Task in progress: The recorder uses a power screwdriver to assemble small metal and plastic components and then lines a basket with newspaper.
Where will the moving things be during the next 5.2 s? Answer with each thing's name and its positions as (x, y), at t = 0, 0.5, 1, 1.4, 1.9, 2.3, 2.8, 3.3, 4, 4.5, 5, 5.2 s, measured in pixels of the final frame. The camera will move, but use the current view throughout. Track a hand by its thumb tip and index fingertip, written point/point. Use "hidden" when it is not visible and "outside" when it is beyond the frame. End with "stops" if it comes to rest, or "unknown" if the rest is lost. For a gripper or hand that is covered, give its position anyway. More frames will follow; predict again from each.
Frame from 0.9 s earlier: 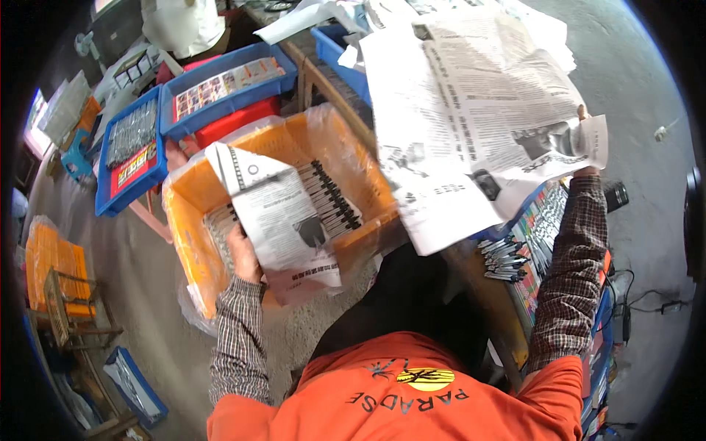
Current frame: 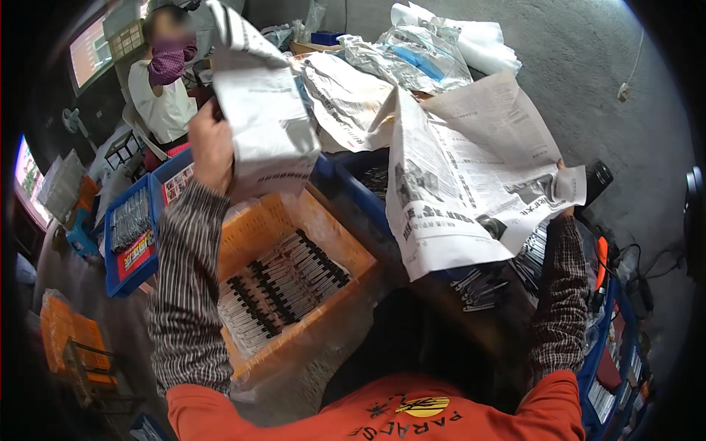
small folded newspaper: (263, 112) (369, 61) (369, 84) (406, 90) stops
large open newspaper sheet: (469, 176) (470, 195) (467, 211) (463, 201) (471, 186) (440, 179) (385, 204) (303, 208) (273, 225) (263, 245) (282, 256) (282, 261)
left hand: (236, 110)/(236, 95) (327, 42)/(329, 40) (323, 56)/(321, 59) (407, 157)/(387, 154) (410, 148)/(410, 151) (295, 159)/(296, 156) (214, 227)/(214, 226) (184, 269)/(182, 269) (202, 290)/(196, 281) (179, 307)/(177, 301) (194, 308)/(190, 301) (194, 303)/(190, 297)
right hand: (552, 154)/(547, 160) (559, 171)/(551, 174) (549, 171)/(540, 173) (557, 167)/(548, 169) (542, 170)/(539, 169) (557, 167)/(552, 167) (517, 174)/(511, 172) (417, 151)/(419, 150) (361, 156)/(364, 156) (360, 179)/(364, 178) (371, 215)/(374, 215) (364, 219)/(368, 222)

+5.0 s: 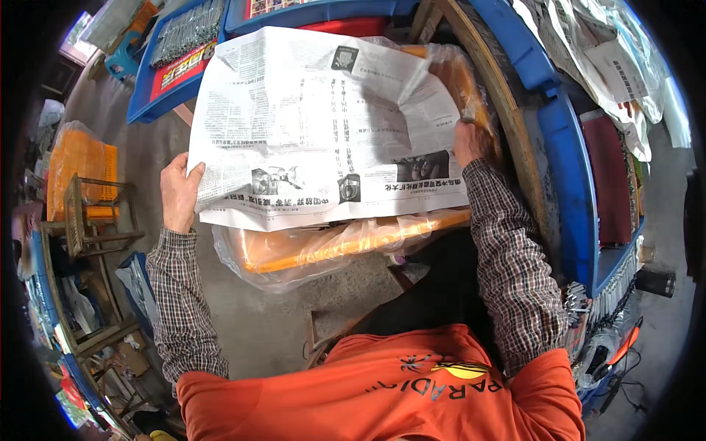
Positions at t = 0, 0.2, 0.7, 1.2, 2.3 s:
large open newspaper sheet: (331, 130) (329, 137) (338, 152) (342, 154) (348, 168)
left hand: (198, 165)/(197, 154) (198, 161)/(197, 151) (233, 177)/(230, 148) (270, 158)/(277, 131) (307, 171)/(307, 128)
right hand: (458, 132)/(461, 133) (448, 131)/(451, 136) (433, 129)/(436, 137) (432, 136)/(437, 142) (425, 112)/(426, 116)

